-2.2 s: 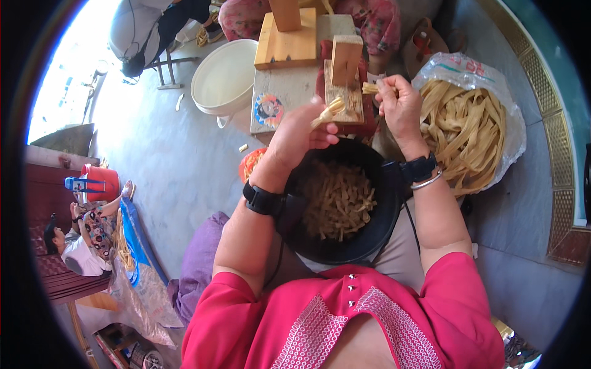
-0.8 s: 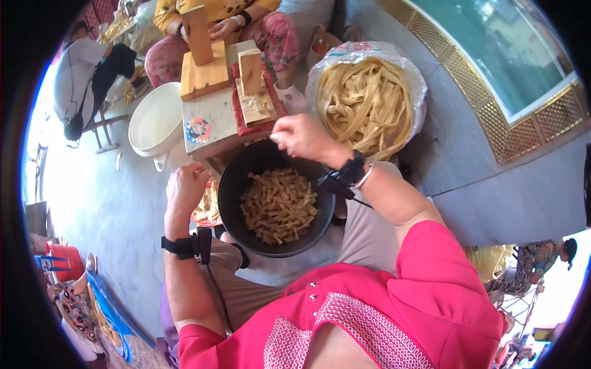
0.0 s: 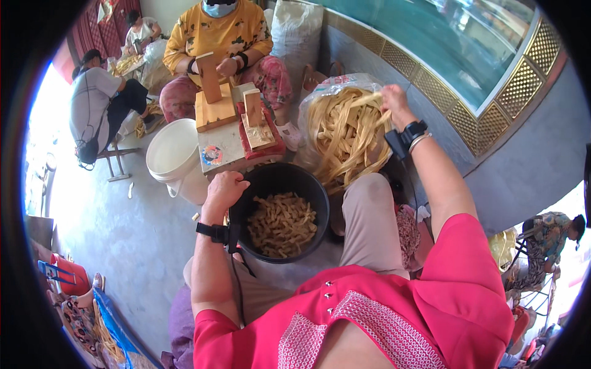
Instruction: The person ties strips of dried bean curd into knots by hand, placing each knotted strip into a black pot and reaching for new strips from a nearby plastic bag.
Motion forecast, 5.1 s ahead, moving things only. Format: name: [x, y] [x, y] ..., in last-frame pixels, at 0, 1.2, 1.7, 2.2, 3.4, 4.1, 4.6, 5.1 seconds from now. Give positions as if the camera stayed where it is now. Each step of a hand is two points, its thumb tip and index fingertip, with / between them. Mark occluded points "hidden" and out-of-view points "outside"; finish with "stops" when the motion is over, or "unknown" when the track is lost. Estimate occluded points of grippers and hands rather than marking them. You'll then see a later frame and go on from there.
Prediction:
long dried bean curd strip: [368, 100] [278, 179] [284, 135] [314, 43] [278, 129] [248, 154] [266, 146] [280, 158]
left hand: [247, 185]/[241, 181] [156, 221]/[197, 231] unknown
right hand: [382, 87]/[382, 90] [283, 179]/[288, 180] [337, 69]/[338, 84] outside [276, 119]/[272, 131] [256, 157]/[260, 169] [268, 149]/[268, 149] [278, 151]/[281, 158]

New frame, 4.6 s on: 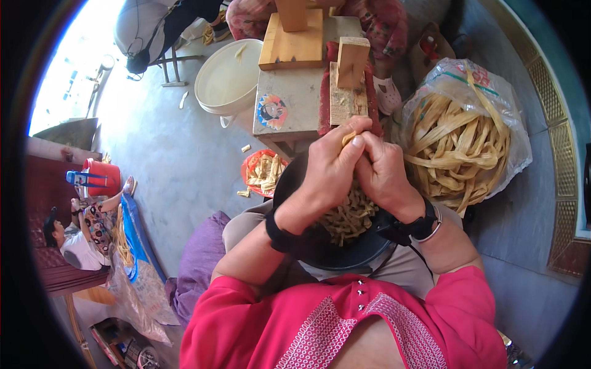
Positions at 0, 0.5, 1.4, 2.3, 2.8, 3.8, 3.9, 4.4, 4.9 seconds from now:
long dried bean curd strip: [350, 139] [364, 166] [363, 145] [370, 150] [365, 154] [351, 84] [340, 90] [328, 109] [312, 138]
left hand: [358, 140]/[363, 120] [348, 156]/[351, 153] [346, 141]/[341, 139] [339, 145]/[328, 163] [364, 167]/[356, 156] [341, 91]/[334, 81] [330, 96]/[325, 92] [341, 118]/[355, 122] [271, 107]/[284, 104]
right hand: [351, 148]/[352, 143] [365, 151]/[366, 165] [378, 146]/[369, 140] [388, 150]/[389, 153] [365, 158]/[365, 160] [362, 82]/[365, 87] [356, 88]/[359, 93] [345, 124]/[342, 139] [337, 145]/[324, 155]

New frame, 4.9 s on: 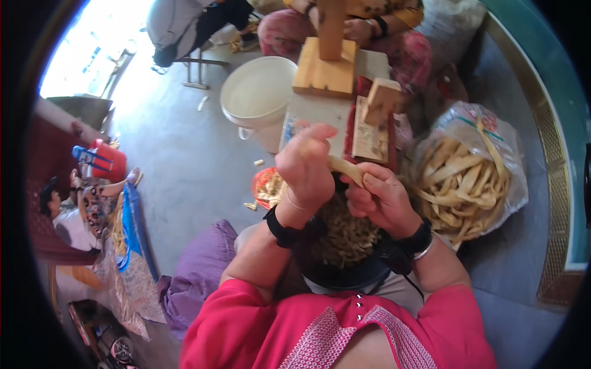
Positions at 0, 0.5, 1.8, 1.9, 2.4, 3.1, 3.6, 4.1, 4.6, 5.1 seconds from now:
long dried bean curd strip: [344, 167] [379, 165] [388, 184] [388, 177] [376, 182] [385, 137] [344, 168] [372, 168] [380, 218] [385, 180]
left hand: [314, 133]/[324, 132] [360, 173]/[367, 165] [369, 171]/[355, 188] [365, 169]/[349, 192] [369, 186]/[362, 182] [364, 146]/[355, 141] [303, 112]/[327, 124] [370, 171]/[380, 146] [360, 178]/[372, 177] [366, 167]/[361, 164]
right hand: [363, 176]/[351, 183] [379, 167]/[369, 179] [394, 171]/[387, 177] [402, 178]/[400, 182] [390, 178]/[391, 181] [386, 132]/[392, 140] [352, 170]/[350, 182] [367, 166]/[365, 161] [380, 176]/[381, 192] [393, 173]/[382, 170]

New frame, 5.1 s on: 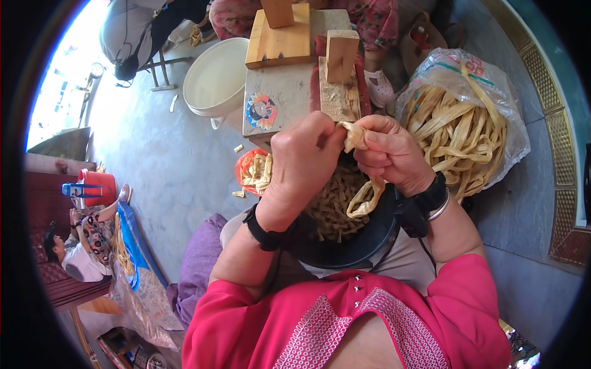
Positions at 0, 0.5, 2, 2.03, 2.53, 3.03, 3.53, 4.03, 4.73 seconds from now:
long dried bean curd strip: [357, 143] [354, 142] [352, 182] [358, 186] [293, 142] [338, 119] [341, 141] [347, 140] [357, 135]
left hand: [333, 132]/[326, 131] [331, 131]/[319, 151] [339, 119]/[333, 108] [342, 115]/[337, 102] [217, 96]/[248, 97] [331, 137]/[337, 123] [328, 140]/[330, 136] [330, 134]/[326, 131] [315, 134]/[306, 161]
right hand: [365, 134]/[351, 133] [368, 124]/[357, 134] [340, 104]/[339, 119] [334, 112]/[330, 129] [317, 149]/[314, 161] [339, 126]/[335, 137] [345, 138]/[342, 146] [359, 137]/[352, 137] [384, 126]/[381, 132]

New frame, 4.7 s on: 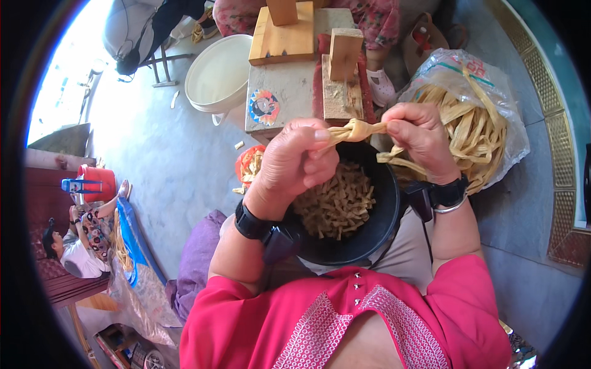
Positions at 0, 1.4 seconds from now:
long dried bean curd strip: [360, 131] [352, 152]
left hand: [319, 129]/[310, 156] [343, 110]/[345, 109]
right hand: [387, 123]/[384, 129] [340, 103]/[335, 117]

